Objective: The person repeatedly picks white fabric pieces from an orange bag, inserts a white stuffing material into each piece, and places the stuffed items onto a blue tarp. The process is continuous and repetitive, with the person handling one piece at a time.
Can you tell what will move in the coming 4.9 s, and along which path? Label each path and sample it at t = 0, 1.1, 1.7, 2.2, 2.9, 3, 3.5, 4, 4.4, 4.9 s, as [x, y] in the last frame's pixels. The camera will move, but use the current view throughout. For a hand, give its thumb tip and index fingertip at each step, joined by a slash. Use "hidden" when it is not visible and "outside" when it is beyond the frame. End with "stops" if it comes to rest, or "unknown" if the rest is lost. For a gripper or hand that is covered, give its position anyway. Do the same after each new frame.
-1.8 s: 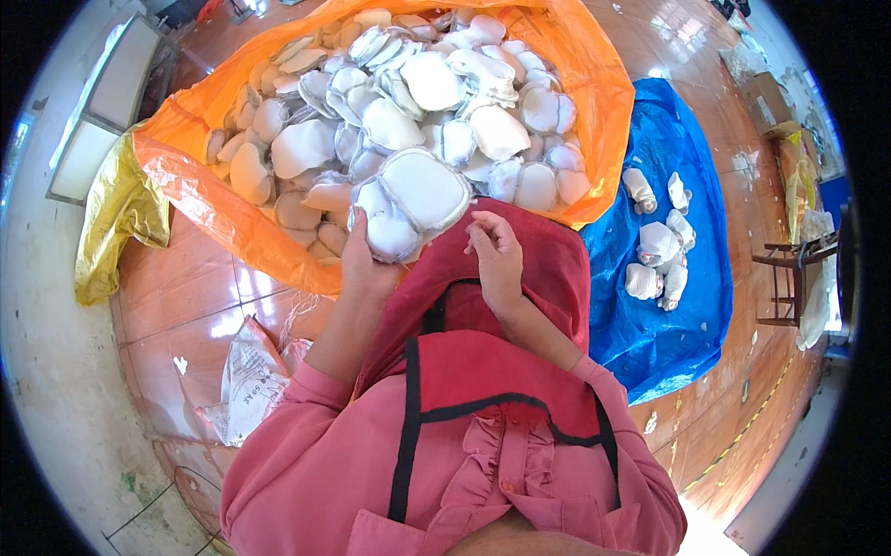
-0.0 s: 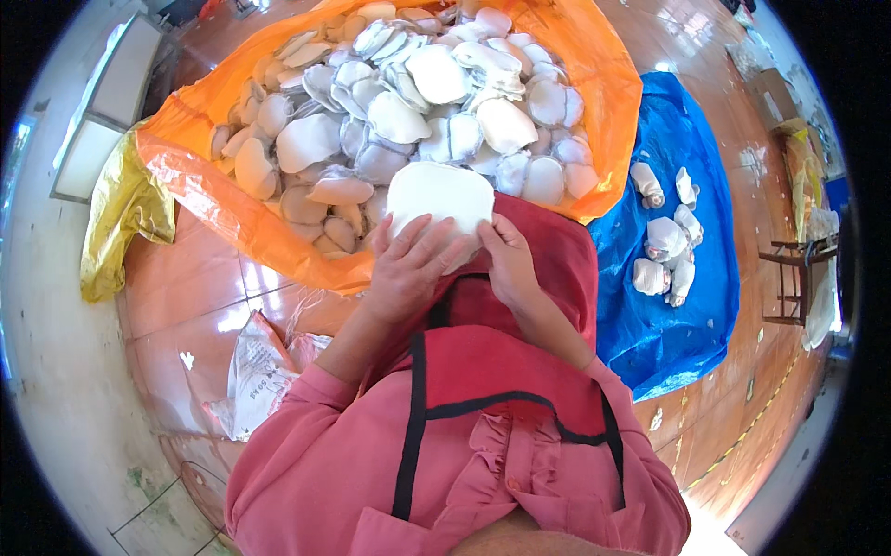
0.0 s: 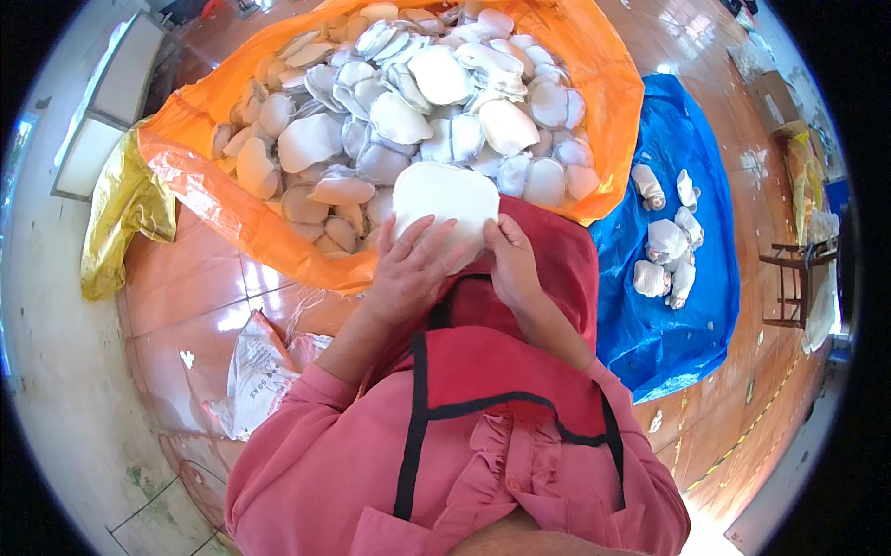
white sewn fabric toy shell: [445, 208] [465, 213] [460, 216] [425, 217] [443, 211] [447, 209] [447, 211] [442, 221] [405, 215] [456, 265]
left hand: [447, 266]/[460, 244] [424, 229]/[433, 221] [431, 239]/[434, 229] [416, 237]/[414, 236] [445, 245]/[440, 247] [445, 246]/[440, 245] [447, 266]/[447, 262] [416, 284]/[431, 274] [420, 254]/[417, 240] [445, 296]/[453, 255]
right hand: [489, 223]/[479, 227] [523, 215]/[511, 215] [517, 218]/[506, 222] [484, 226]/[487, 217] [452, 248]/[457, 238] [453, 249]/[458, 238] [451, 254]/[456, 247] [448, 264]/[450, 257] [448, 259]/[454, 233] [474, 264]/[473, 237]

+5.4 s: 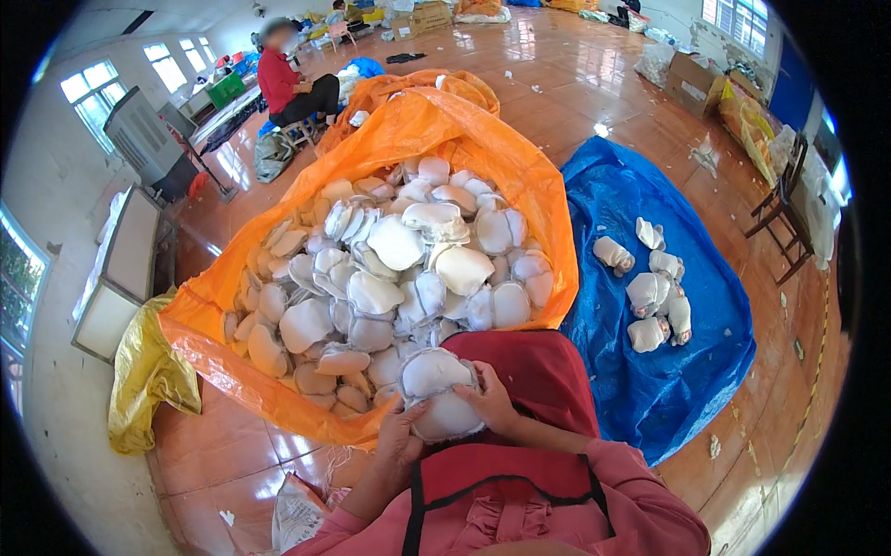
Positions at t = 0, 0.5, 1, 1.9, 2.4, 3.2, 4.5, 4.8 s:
white sewn fabric toy shell: [440, 395] [445, 397] [448, 401] [479, 427] [479, 438] [486, 447] [473, 421] [478, 418]
left hand: [426, 403]/[422, 385] [436, 414]/[424, 386] [441, 410]/[436, 383] [451, 451]/[476, 425] [444, 457]/[474, 438] [444, 468]/[473, 454] [462, 412]/[478, 390] [470, 407]/[479, 389]
right hand: [457, 388]/[464, 365] [459, 394]/[458, 379] [495, 386]/[478, 391] [474, 401]/[461, 399] [489, 421]/[479, 431] [482, 432]/[482, 444] [497, 413]/[481, 396] [491, 407]/[481, 396]

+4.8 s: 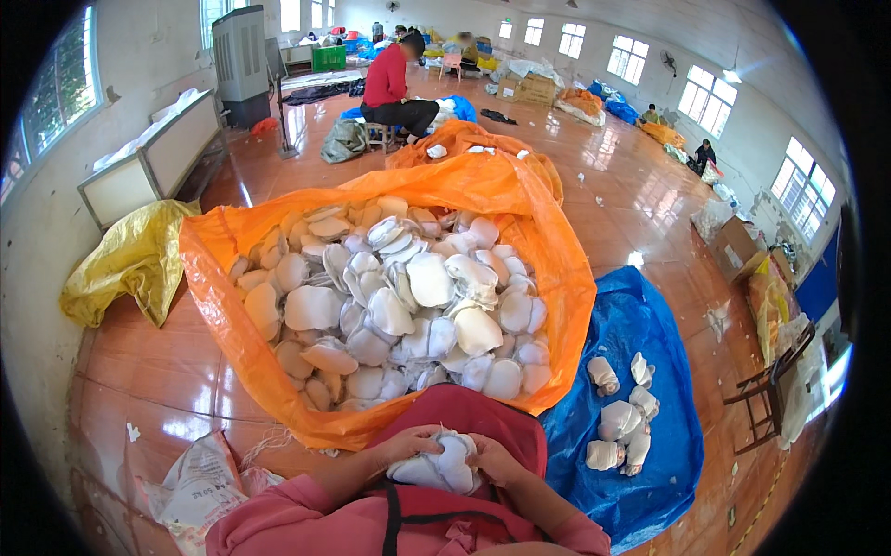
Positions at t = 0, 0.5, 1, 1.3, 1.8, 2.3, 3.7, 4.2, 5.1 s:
white sewn fabric toy shell: [441, 463] [434, 472] [435, 475] [443, 476] [441, 474] [444, 472] [441, 468] [448, 462] [441, 433]
left hand: [441, 450]/[454, 438] [430, 472]/[438, 463] [406, 481]/[441, 471] [415, 482]/[446, 473] [435, 487]/[441, 464] [429, 475]/[439, 462] [423, 482]/[445, 459] [437, 473]/[453, 445] [433, 443]/[431, 417]
right hand: [458, 458]/[451, 445] [447, 469]/[440, 458] [454, 476]/[440, 463] [457, 477]/[443, 464] [455, 476]/[442, 461] [468, 496]/[451, 460] [442, 465]/[440, 455] [458, 462]/[447, 444] [446, 446]/[459, 416]

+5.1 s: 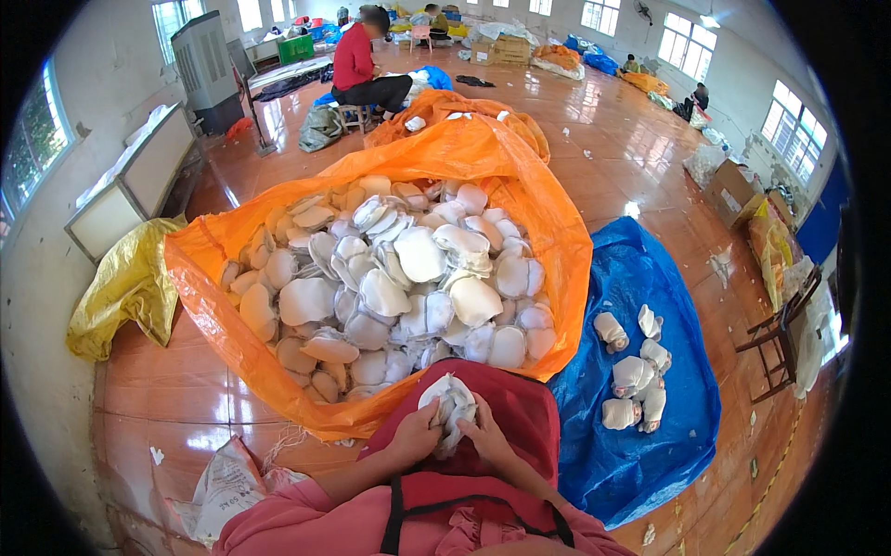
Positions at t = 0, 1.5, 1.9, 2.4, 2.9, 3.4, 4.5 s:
white sewn fabric toy shell: [448, 411] [444, 418] [459, 448] [452, 459] [447, 464] [442, 448] [443, 447]
left hand: [441, 423]/[436, 396] [447, 415]/[443, 393] [459, 456]/[476, 432] [450, 467]/[468, 450] [442, 462]/[455, 452] [430, 446]/[441, 432] [422, 432]/[452, 433]
right hand: [455, 425]/[465, 392] [462, 421]/[455, 402] [473, 422]/[459, 412] [458, 432]/[450, 434] [466, 461]/[446, 449] [469, 471]/[449, 433] [462, 465]/[449, 435]

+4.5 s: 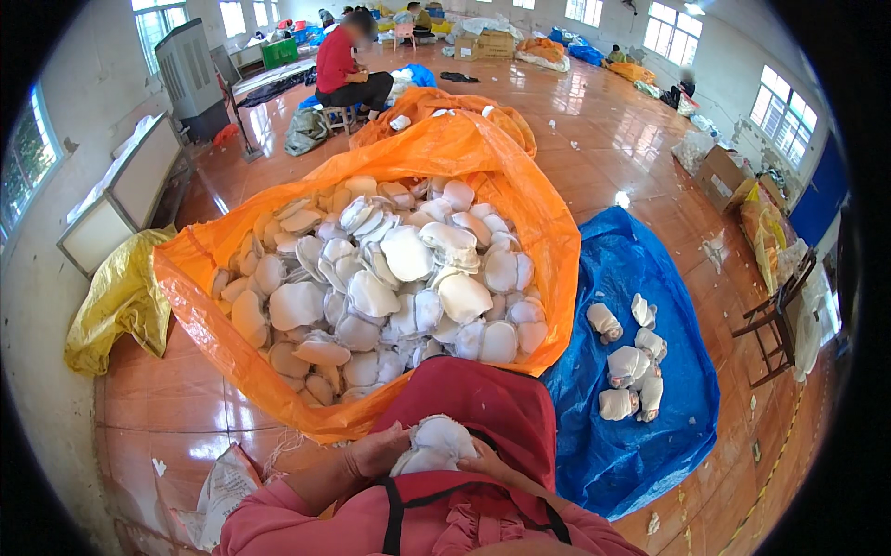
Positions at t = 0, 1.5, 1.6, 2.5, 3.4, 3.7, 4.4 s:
white sewn fabric toy shell: [436, 446] [432, 445] [432, 445] [433, 448] [440, 434] [450, 435] [457, 444]
left hand: [413, 432]/[444, 431] [435, 450]/[435, 428] [434, 450]/[433, 429] [433, 454]/[425, 436] [437, 421]/[430, 411] [445, 418]/[442, 410] [452, 421]/[448, 419]
right hand: [456, 463]/[442, 434] [444, 467]/[437, 434] [443, 467]/[437, 434] [440, 467]/[435, 434] [442, 436]/[447, 413] [451, 432]/[454, 410] [448, 438]/[459, 421]

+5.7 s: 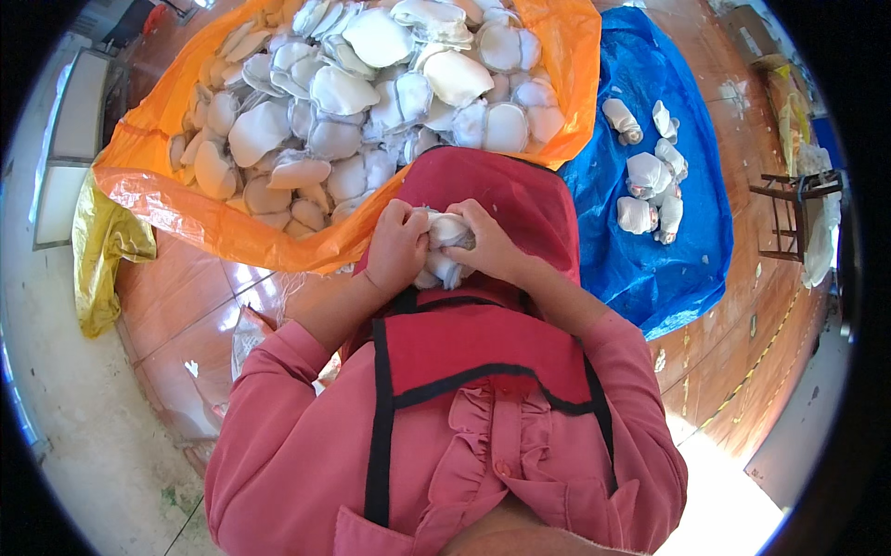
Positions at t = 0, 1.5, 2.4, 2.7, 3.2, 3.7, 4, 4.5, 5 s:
left hand: [423, 233]/[425, 216] [430, 235]/[414, 219] [424, 235]/[420, 224] [425, 234]/[422, 227] [426, 242]/[420, 229] [422, 218]/[417, 210] [416, 216]/[413, 208] [412, 233]/[407, 224] [420, 249]/[404, 236]
right hand: [448, 244]/[449, 216] [437, 229]/[447, 212] [454, 247]/[446, 225] [449, 248]/[447, 228] [446, 239]/[450, 227] [432, 220]/[442, 214] [433, 223]/[439, 213] [443, 244]/[432, 224] [434, 251]/[428, 224]

